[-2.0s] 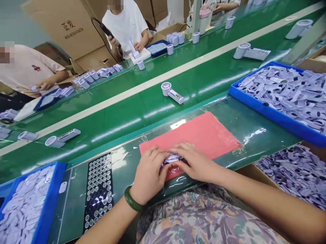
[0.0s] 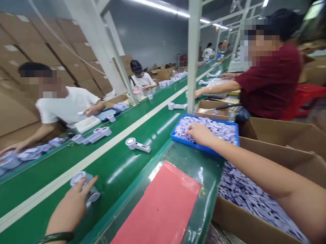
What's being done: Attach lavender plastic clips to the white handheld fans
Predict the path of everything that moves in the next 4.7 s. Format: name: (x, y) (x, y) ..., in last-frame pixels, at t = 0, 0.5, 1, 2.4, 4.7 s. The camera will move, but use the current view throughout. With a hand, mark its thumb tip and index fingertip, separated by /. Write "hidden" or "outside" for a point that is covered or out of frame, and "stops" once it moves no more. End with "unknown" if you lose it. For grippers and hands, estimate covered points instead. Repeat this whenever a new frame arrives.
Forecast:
white handheld fan: (86, 188) (112, 170) stops
lavender plastic clip: hidden (171, 166) (162, 196) outside hidden
right hand: (194, 135)/(188, 135) (175, 166)/(171, 167) (163, 196)/(166, 199) outside unknown

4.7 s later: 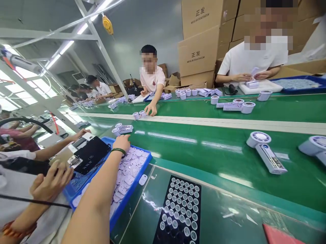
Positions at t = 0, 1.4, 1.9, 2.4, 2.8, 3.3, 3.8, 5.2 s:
white handheld fan: (122, 129) (161, 133) (194, 155) (317, 237) hidden hidden hidden hidden
white handheld fan: hidden (153, 129) (185, 140) hidden hidden hidden hidden hidden
left hand: (131, 142)/(130, 136) (151, 133)/(158, 131) unknown

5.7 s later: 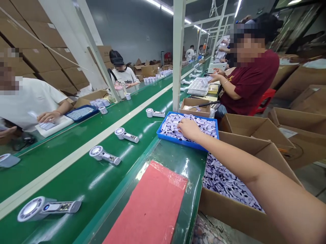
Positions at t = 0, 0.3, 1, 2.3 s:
lavender plastic clip: hidden (178, 132) (159, 193) outside
right hand: (180, 129)/(179, 128) (181, 133)/(180, 133) (165, 191)/(158, 189) outside

